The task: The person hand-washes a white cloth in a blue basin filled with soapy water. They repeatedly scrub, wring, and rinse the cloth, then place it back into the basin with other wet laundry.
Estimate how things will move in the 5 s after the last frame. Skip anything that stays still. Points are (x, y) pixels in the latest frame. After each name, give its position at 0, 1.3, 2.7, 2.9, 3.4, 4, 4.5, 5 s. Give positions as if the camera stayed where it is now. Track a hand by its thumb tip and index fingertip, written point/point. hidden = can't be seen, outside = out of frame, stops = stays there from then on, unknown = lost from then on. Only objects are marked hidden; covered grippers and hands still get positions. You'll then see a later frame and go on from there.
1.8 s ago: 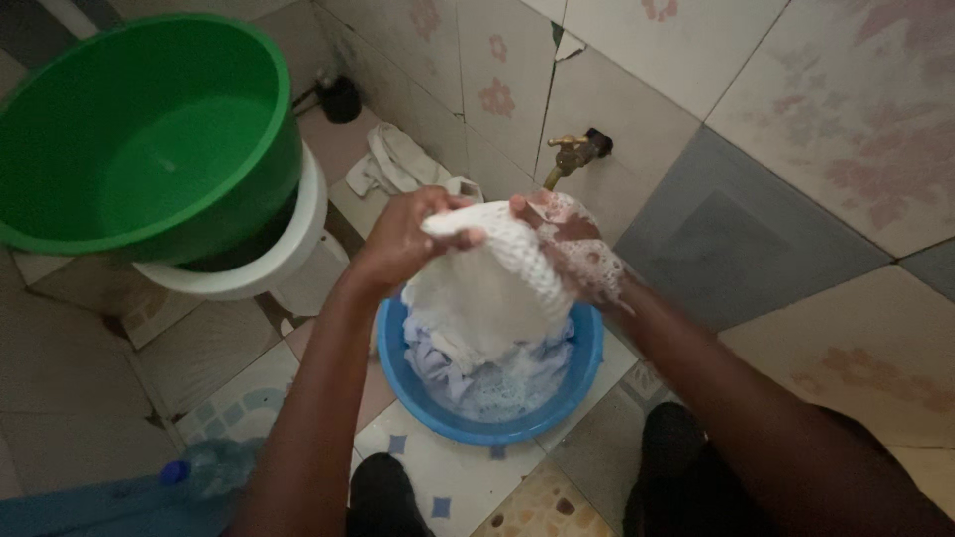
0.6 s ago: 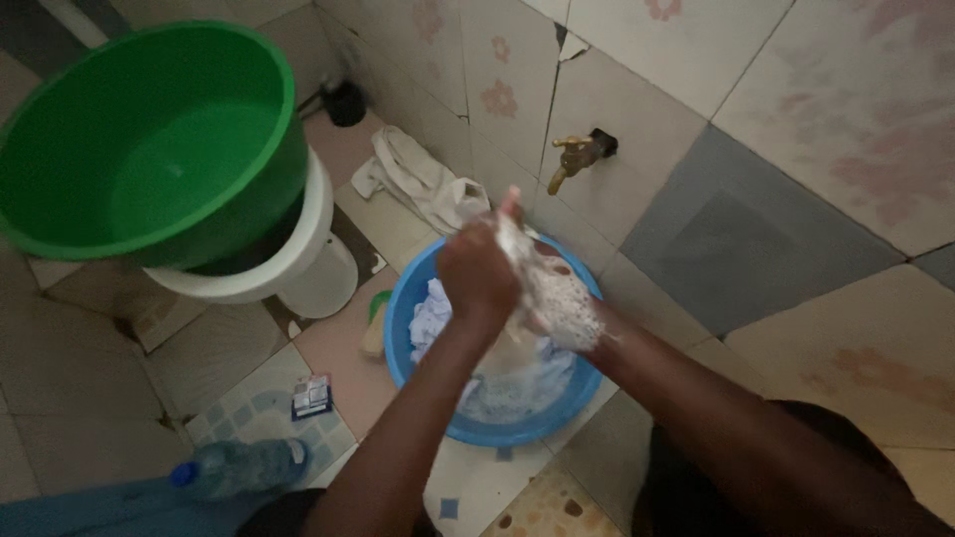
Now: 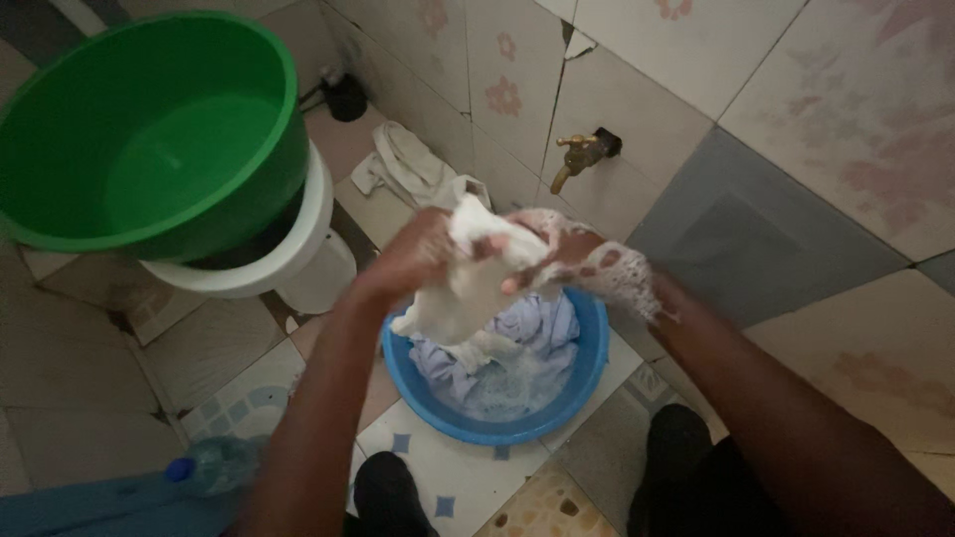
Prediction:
white knitted cloth: (466, 283) (515, 283) (484, 293) (479, 301) (530, 275) (510, 282) (489, 293) (497, 346)
left hand: (500, 245)/(490, 255) (503, 210)/(491, 239) (488, 279)/(468, 227) (484, 273)/(458, 229) (559, 255)/(555, 241) (509, 216)/(499, 242) (466, 207)/(454, 210) (456, 365)/(467, 343)
right hand: (501, 280)/(485, 231) (495, 234)/(470, 222) (498, 255)/(515, 248) (508, 277)/(512, 256) (501, 241)/(474, 229) (505, 275)/(470, 256) (501, 268)/(471, 256) (524, 333)/(529, 323)

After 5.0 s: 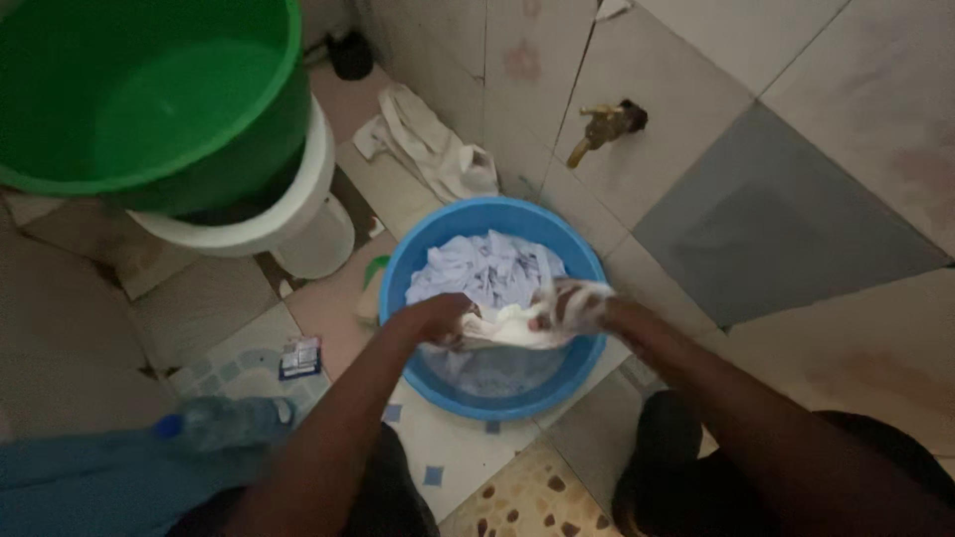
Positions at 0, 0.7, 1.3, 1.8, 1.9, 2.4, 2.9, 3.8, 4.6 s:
white knitted cloth: (504, 328) (481, 317) (500, 336) (498, 325) (501, 335) (526, 267) (514, 264) (494, 345) (499, 344)
left hand: (461, 346)/(473, 323) (463, 351)/(463, 346) (478, 366)/(474, 360) (470, 316)/(481, 317) (469, 301)/(479, 302) (577, 284)/(550, 268) (571, 274)/(545, 273) (445, 356)/(455, 354) (469, 378)/(468, 367)
right hand: (533, 316)/(538, 306) (532, 383)/(546, 385) (514, 385)/(525, 390) (476, 344)/(476, 343) (463, 341)/(458, 343) (528, 252)/(499, 255) (527, 244)/(506, 253) (520, 376)/(519, 369) (513, 385)/(519, 380)

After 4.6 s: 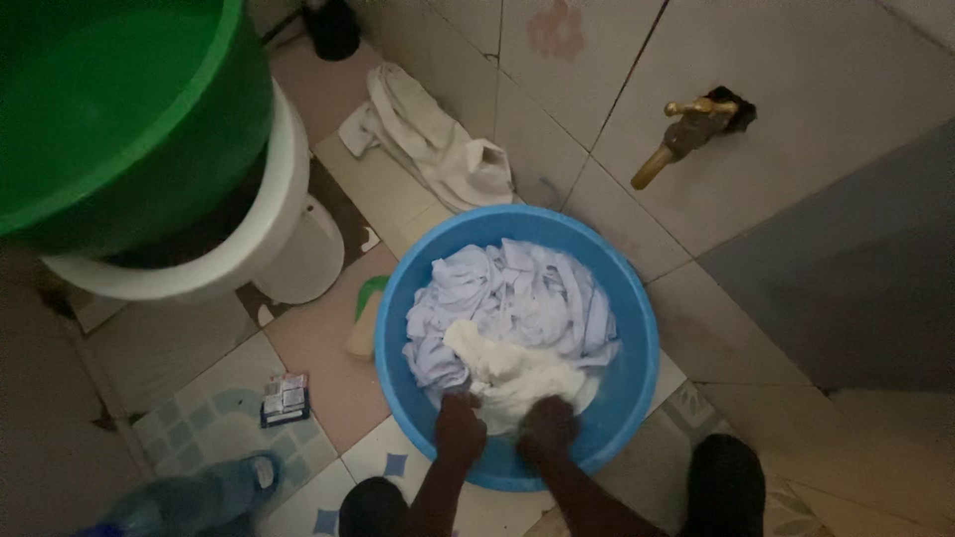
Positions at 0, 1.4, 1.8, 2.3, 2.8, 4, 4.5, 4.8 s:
white knitted cloth: (510, 376) (538, 365) (583, 327) (608, 331) (595, 372) (607, 357) (644, 372) (563, 406)
left hand: (475, 419)/(474, 404) (650, 379)/(606, 373) (605, 306)/(540, 326) (544, 279)/(549, 305) (570, 303)/(527, 259) (525, 222)/(517, 199) (691, 270)/(616, 244) outside/(846, 388)
right hand: (529, 427)/(535, 420) (559, 307)/(539, 319) (576, 295)/(551, 308) (598, 320)/(546, 362) (640, 280)/(616, 282) (739, 227)/(706, 246) (692, 230)/(648, 245) (645, 235)/(593, 248)

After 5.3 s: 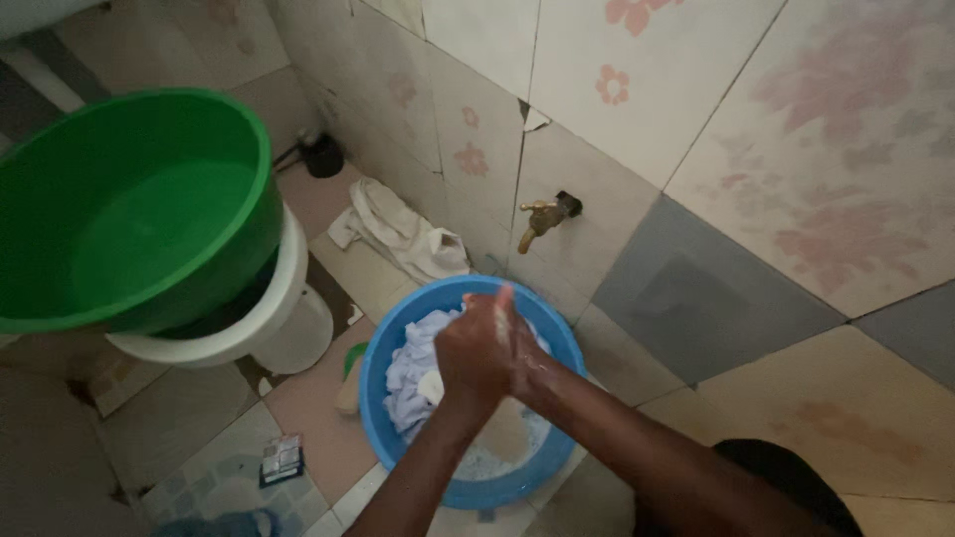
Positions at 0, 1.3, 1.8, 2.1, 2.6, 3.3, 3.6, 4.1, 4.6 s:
white knitted cloth: (500, 422) (446, 337) (452, 377) (436, 387) (468, 352) (425, 329) (467, 337) (447, 385) (481, 397)
left hand: (512, 301)/(498, 323) (398, 264)/(398, 262) (572, 339)/(546, 356) (536, 302)/(518, 332) (463, 286)/(457, 296) (352, 251)/(349, 243) (446, 337)/(412, 301) (567, 349)/(542, 366) (492, 271)/(487, 300)
right hand: (467, 318)/(461, 329) (482, 283)/(475, 291) (480, 329)/(474, 284) (459, 324)/(474, 336) (488, 273)/(463, 284) (483, 318)/(495, 319) (499, 257)/(486, 275) (481, 322)/(474, 288) (482, 293)/(460, 297)

